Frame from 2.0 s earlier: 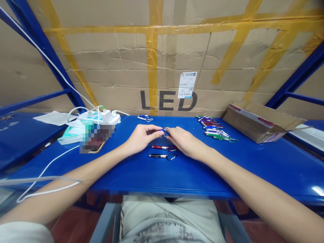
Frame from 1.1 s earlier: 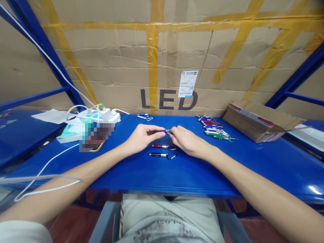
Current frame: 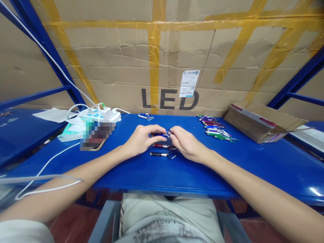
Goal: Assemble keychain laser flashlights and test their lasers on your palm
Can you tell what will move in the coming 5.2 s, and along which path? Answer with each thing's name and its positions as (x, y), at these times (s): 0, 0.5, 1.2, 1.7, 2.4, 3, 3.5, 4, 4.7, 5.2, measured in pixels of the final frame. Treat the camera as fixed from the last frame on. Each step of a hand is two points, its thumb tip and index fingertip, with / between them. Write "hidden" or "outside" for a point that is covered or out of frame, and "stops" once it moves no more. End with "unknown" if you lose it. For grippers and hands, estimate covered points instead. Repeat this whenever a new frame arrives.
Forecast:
blue keychain laser flashlight: (160, 134) (161, 130) (163, 133) (161, 136) (164, 141) stops
left hand: (167, 137)/(167, 134) (165, 133)/(164, 131) (161, 133)/(165, 132) (160, 136)/(161, 135) (160, 141)/(162, 141) (160, 141)/(161, 141) (160, 141)/(162, 140) (160, 139)/(159, 139) (159, 145)/(160, 146) (160, 146)/(159, 146)
right hand: (169, 136)/(171, 140) (171, 134)/(173, 137) (176, 134)/(172, 135) (175, 136)/(173, 137) (178, 139)/(178, 143) (178, 142)/(179, 145) (174, 143)/(173, 143) (173, 142)/(174, 143) (172, 147)/(175, 146) (173, 146)/(177, 147)

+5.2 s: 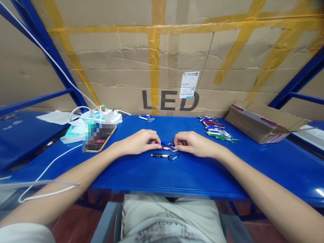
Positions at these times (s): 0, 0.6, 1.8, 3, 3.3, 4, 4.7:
black keychain laser flashlight: (159, 155) (159, 155) (170, 136) stops
left hand: (161, 147)/(160, 147) (158, 136)/(156, 138) (136, 106)/(149, 115) (137, 107)/(151, 115) (138, 107)/(151, 114) (138, 107)/(154, 114) (154, 117)/(157, 121)
right hand: (174, 147)/(178, 148) (168, 148)/(166, 147) (172, 140)/(170, 139) (171, 141)/(171, 141) (171, 140)/(171, 140) (173, 139)/(171, 140) (172, 138)/(170, 138)

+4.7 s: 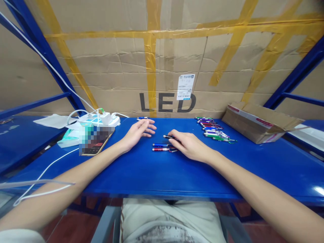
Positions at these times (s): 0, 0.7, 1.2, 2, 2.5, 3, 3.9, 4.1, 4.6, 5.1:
black keychain laser flashlight: (169, 137) (164, 139) (164, 139) (161, 137) (161, 138) (159, 136) (144, 128) (144, 128) (142, 126) (143, 124)
left hand: (151, 119)/(155, 123) (162, 139)/(161, 138) (162, 141)/(162, 139) (160, 138)/(161, 136) (159, 139)/(163, 136) (156, 137)/(160, 136) (143, 128)/(145, 128) (142, 127)/(144, 128) (141, 126)/(143, 127) (142, 120)/(143, 121)
right hand: (169, 140)/(168, 140) (167, 142)/(166, 142) (167, 142)/(167, 143) (167, 138)/(167, 140) (166, 140)/(165, 141) (169, 137)/(164, 136) (172, 133)/(170, 135) stops

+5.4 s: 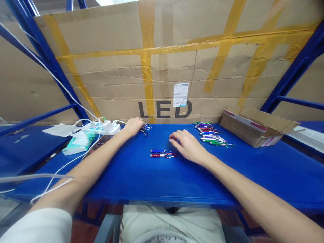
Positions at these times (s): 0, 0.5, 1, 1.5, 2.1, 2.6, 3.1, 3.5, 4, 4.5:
red keychain laser flashlight: (158, 155) (158, 155) (158, 155) (158, 155) (158, 155) (156, 158) (168, 141) stops
left hand: (143, 125)/(142, 128) (140, 126)/(140, 127) (140, 125)/(140, 126) (136, 128)/(137, 128) (146, 128)/(144, 129) (129, 117)/(144, 125) (131, 117)/(145, 125) stops
right hand: (171, 139)/(170, 142) (170, 140)/(170, 143) (171, 141)/(171, 143) (171, 140)/(171, 144) (163, 152)/(160, 151) (159, 158)/(159, 159) (168, 144)/(169, 147) (168, 145)/(169, 148) (168, 144)/(168, 146) (169, 142)/(171, 146)

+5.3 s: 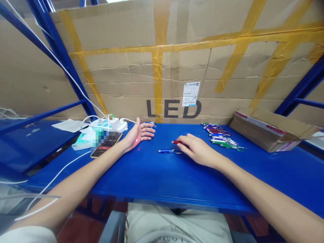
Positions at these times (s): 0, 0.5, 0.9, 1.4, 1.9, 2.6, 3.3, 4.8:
blue keychain laser flashlight: (166, 151) (166, 151) (166, 151) (166, 151) (166, 151) (165, 152) (166, 152) (177, 140)
red keychain laser flashlight: (177, 142) (173, 143) (171, 147) (160, 140) (148, 133) (145, 130) (147, 128) (148, 127)
left hand: (140, 116)/(153, 126) (165, 139)/(165, 141) (169, 147)/(169, 146) (157, 139)/(159, 140) (145, 133)/(145, 133) (143, 129)/(143, 129) (145, 129)/(146, 129) (138, 115)/(146, 121)
right hand: (177, 144)/(175, 146) (174, 147)/(170, 147) (171, 150)/(169, 152) (177, 143)/(176, 147) (177, 144)/(177, 148) (170, 153)/(167, 152) (170, 153)/(168, 151) (179, 141)/(174, 140)

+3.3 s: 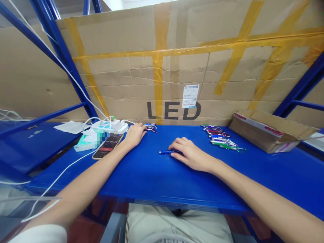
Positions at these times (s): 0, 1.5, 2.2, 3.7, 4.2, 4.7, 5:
blue keychain laser flashlight: (167, 153) (177, 141) (178, 142) (176, 143) (176, 143) (175, 142) (172, 145)
left hand: (146, 131)/(146, 131) (140, 116)/(147, 123) (146, 119)/(154, 125) (142, 118)/(157, 126) (141, 117)/(157, 126) (165, 139)/(165, 137) (170, 147)/(173, 145)
right hand: (171, 154)/(168, 153) (179, 142)/(174, 141) (177, 143)/(177, 147) (176, 145)/(173, 146) (176, 145)/(172, 146) (174, 145)/(171, 144) (172, 148)/(173, 150)

